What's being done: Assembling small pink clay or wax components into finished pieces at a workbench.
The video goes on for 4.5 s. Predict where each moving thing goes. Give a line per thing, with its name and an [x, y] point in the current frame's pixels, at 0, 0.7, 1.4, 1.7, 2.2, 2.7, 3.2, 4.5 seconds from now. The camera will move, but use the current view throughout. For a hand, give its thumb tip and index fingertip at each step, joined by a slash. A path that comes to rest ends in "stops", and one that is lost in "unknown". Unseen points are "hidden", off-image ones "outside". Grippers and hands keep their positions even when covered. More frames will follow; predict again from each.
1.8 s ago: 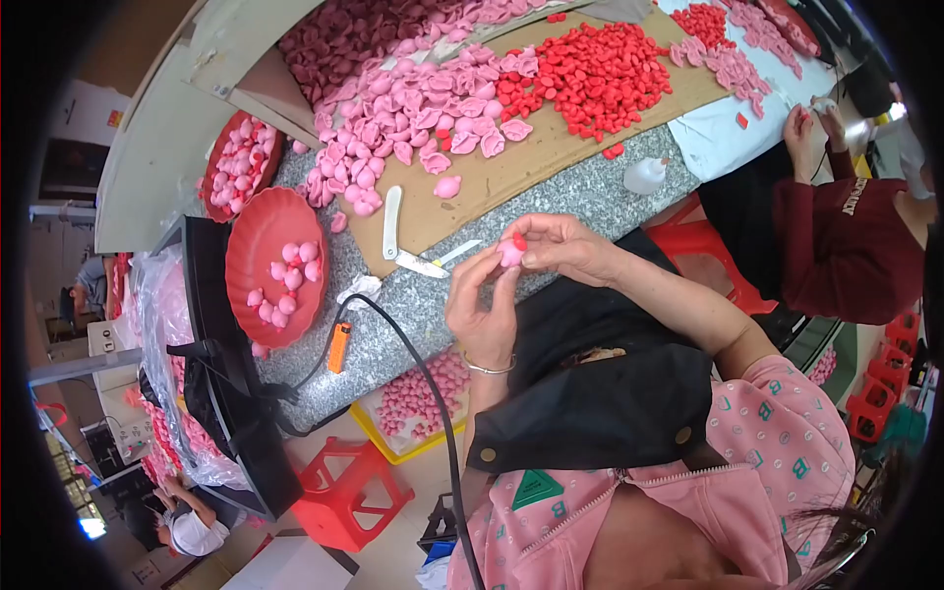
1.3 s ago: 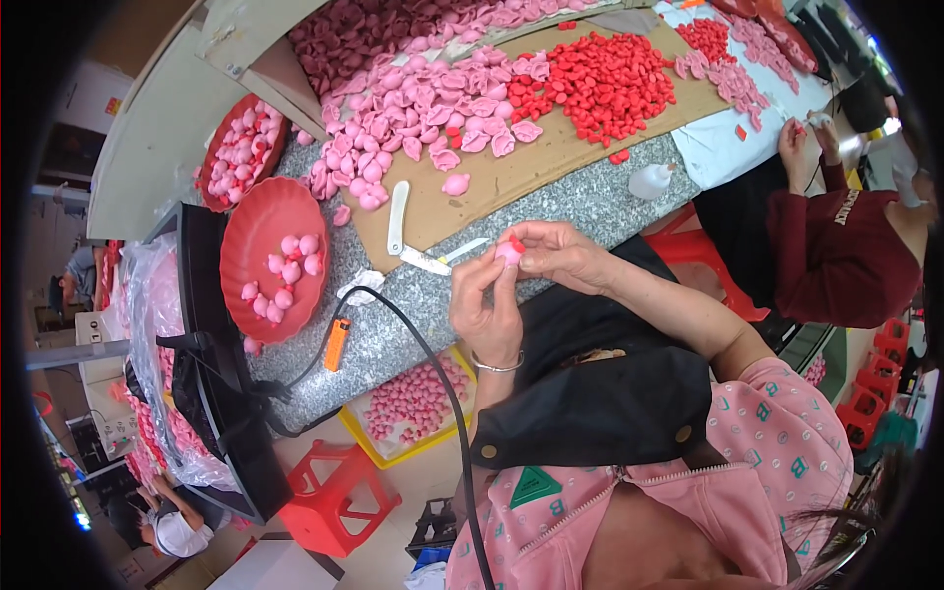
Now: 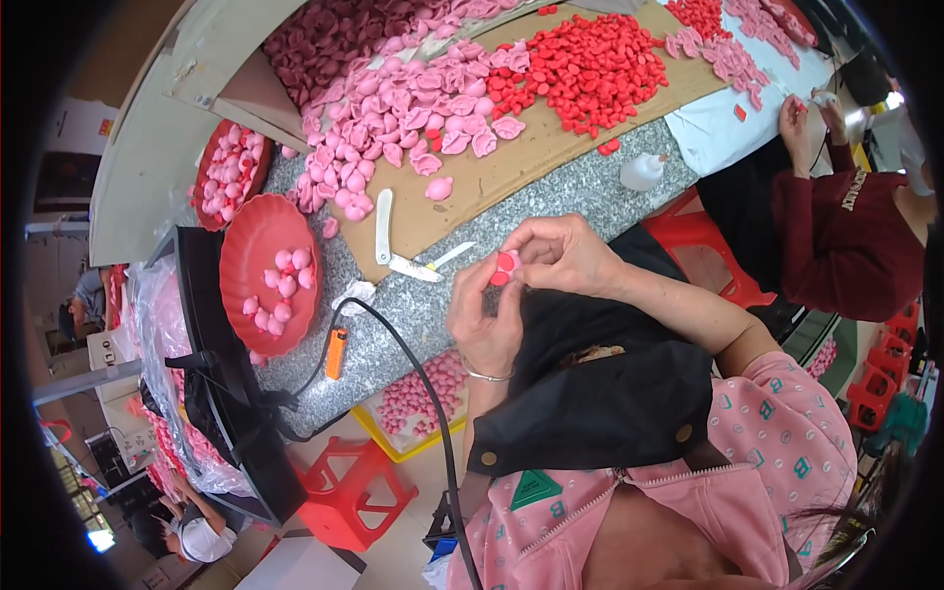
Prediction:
round pink figure with red base: [506, 265] [526, 267] [533, 229] [534, 237] [537, 246] [537, 247] [540, 245] [544, 243]
left hand: [515, 277]/[494, 258] [534, 273]/[521, 263] unknown
right hand: [518, 278]/[504, 259] [536, 273]/[527, 262] [544, 236]/[538, 227] [546, 243]/[535, 231] [547, 252]/[542, 245] [548, 253]/[543, 245] [550, 251]/[547, 243] [553, 249]/[550, 241]

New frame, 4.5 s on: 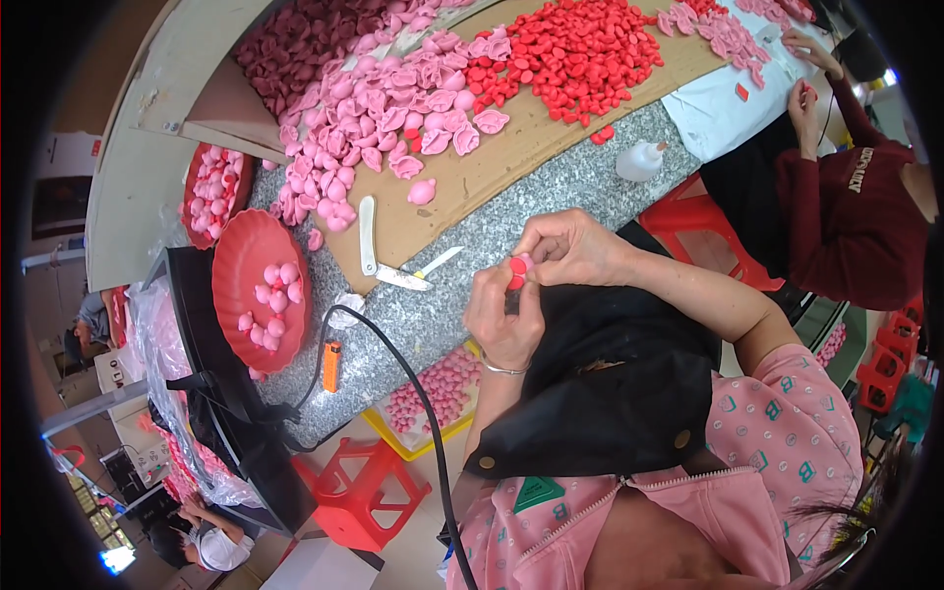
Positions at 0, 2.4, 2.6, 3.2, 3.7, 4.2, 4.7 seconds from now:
round pink figure with red base: [521, 268] [520, 267] [520, 267] [519, 268] [519, 267] [514, 269] [526, 288]

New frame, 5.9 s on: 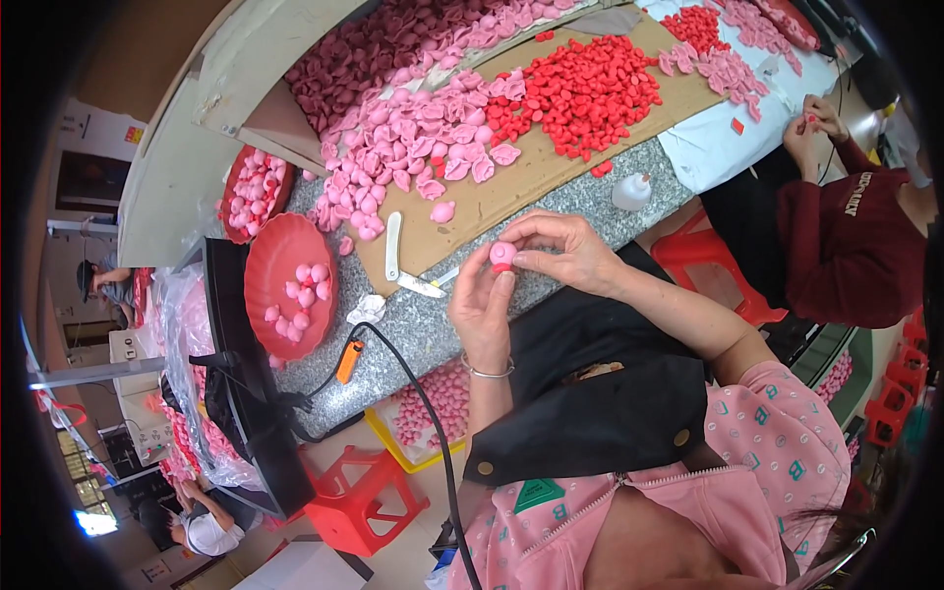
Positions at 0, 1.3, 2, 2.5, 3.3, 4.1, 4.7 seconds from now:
round pink figure with red base: [503, 257] [497, 263] [459, 259] [454, 274] [385, 274] [314, 312] [314, 312]
left hand: [509, 275]/[485, 243] [485, 263]/[467, 243] [407, 277]/[401, 247] [392, 331]/[395, 303] [332, 288]/[298, 278] [460, 160]/[456, 142] [520, 94]/[517, 84]
right hand: [516, 264]/[503, 244] [487, 263]/[477, 242] [619, 233]/[637, 192] [592, 248]/[612, 198] [577, 206]/[578, 184] [621, 151]/[623, 128] [670, 130]/[678, 101]

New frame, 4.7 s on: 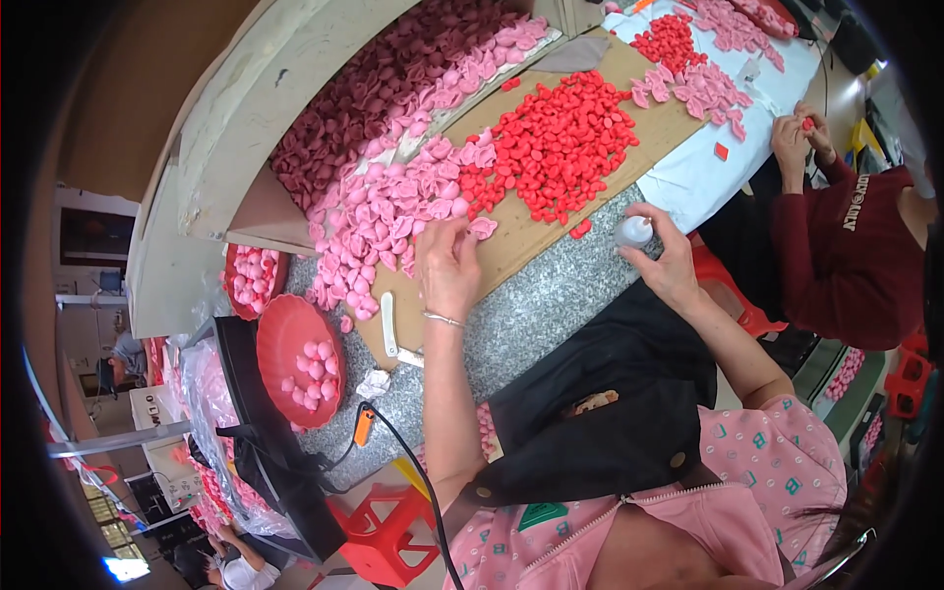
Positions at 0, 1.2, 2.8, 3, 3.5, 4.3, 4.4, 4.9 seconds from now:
pink hollow half shell: hidden hidden [389, 379] [394, 374] [415, 364] [439, 354] [442, 352] [459, 353]
small red base piece: hidden hidden hidden hidden [450, 307] [449, 351] [452, 348] [468, 345]
left hand: [468, 235]/[464, 224] [386, 302]/[378, 291] [388, 382]/[381, 370] [392, 376]/[387, 363] [412, 367]/[407, 355] [438, 357]/[433, 351] [444, 356]/[436, 350] [465, 357]/[455, 344]
right hand: [628, 248]/[637, 214] [447, 240]/[432, 228] [439, 317]/[432, 312] [441, 317]/[438, 314] [464, 314]/[448, 304] [454, 355]/[444, 343] [457, 354]/[446, 341] [475, 353]/[462, 337]

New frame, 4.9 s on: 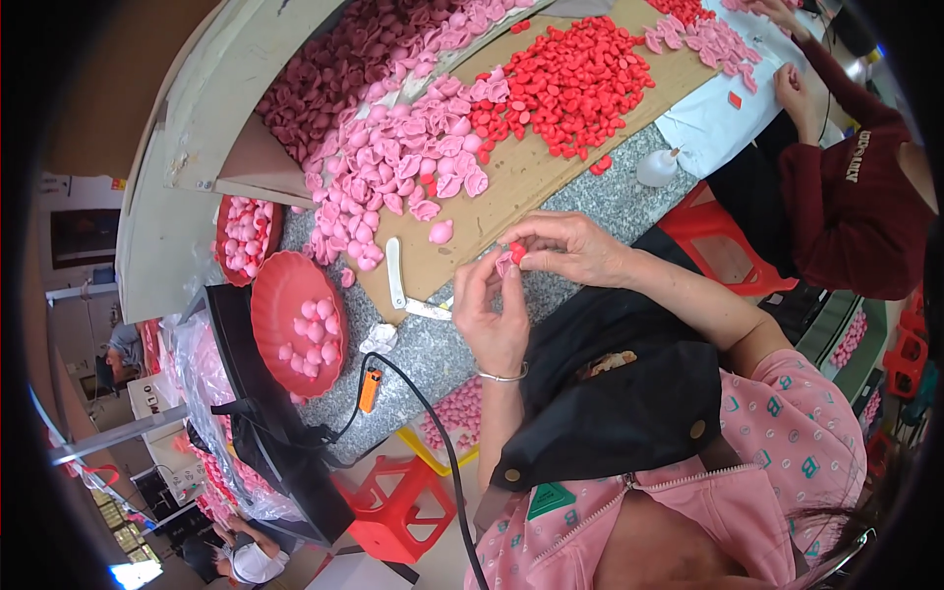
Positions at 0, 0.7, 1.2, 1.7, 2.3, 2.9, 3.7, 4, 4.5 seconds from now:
pink hollow half shell: [504, 263] [524, 257] [509, 270] [514, 270] [510, 282] [512, 282] [514, 288] [519, 275] [536, 258]
small red base piece: [516, 252] [528, 243] [516, 258] [518, 260] [513, 269] [517, 269] [521, 270] [529, 263] [547, 270]
left hand: [512, 268]/[499, 251] [524, 263]/[519, 248] [518, 273]/[511, 263] [516, 276]/[506, 262] [514, 289]/[510, 279] [516, 284]/[511, 270] [512, 287]/[511, 272] [518, 280]/[513, 264] [552, 286]/[520, 250]
right hand: [525, 261]/[508, 242] [534, 258]/[517, 246] [521, 271]/[510, 256] [522, 271]/[509, 261] [520, 283]/[507, 267] [524, 277]/[508, 265] [526, 284]/[511, 270] [534, 274]/[522, 258] [555, 255]/[546, 251]

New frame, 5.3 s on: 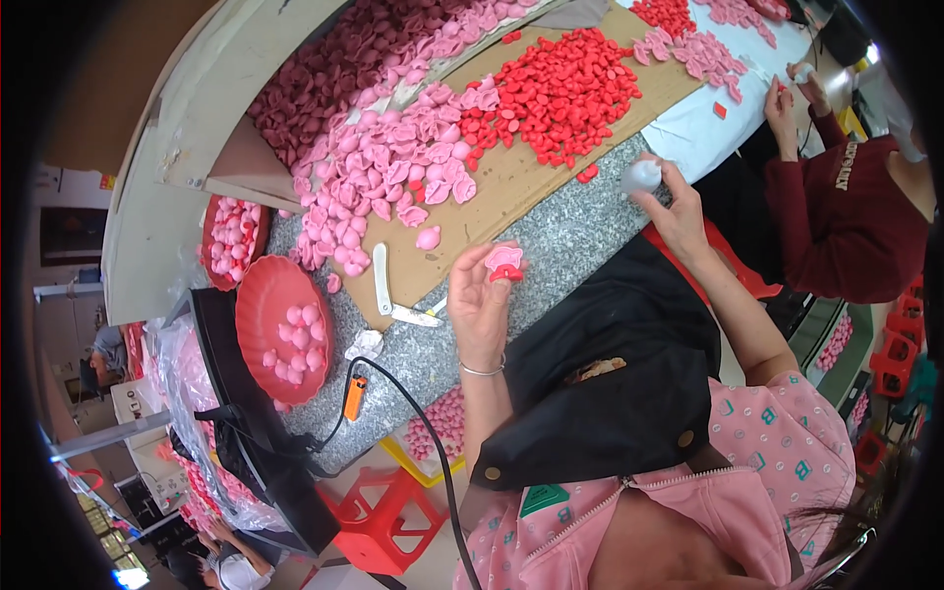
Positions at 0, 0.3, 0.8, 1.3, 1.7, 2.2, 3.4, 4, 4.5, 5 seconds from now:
small translucent glue bottle: [642, 177] [607, 206] [561, 247] [546, 257] [539, 261] hidden [547, 257] [549, 253] [555, 249] [568, 242]
pink hollow half shell: [504, 257] [481, 268] [466, 275] [469, 276] [475, 274] [477, 273] [491, 277] [491, 274] [492, 272] [498, 267]
small red base piece: [506, 274] [478, 283] [463, 291] [466, 292] [472, 290] [473, 289] [484, 290] [484, 287] [487, 286] [492, 282]
left hand: [503, 280]/[486, 242] [473, 286]/[466, 253] [460, 296]/[452, 260] [461, 298]/[455, 260] [467, 297]/[463, 259] [470, 295]/[464, 257] [482, 296]/[478, 259] [482, 295]/[478, 257] [486, 292]/[481, 256] [492, 290]/[483, 252]
right hand: [637, 199]/[654, 148] [609, 213]/[591, 180] [556, 273]/[558, 222] [548, 280]/[542, 238] [537, 287]/[533, 249] unknown

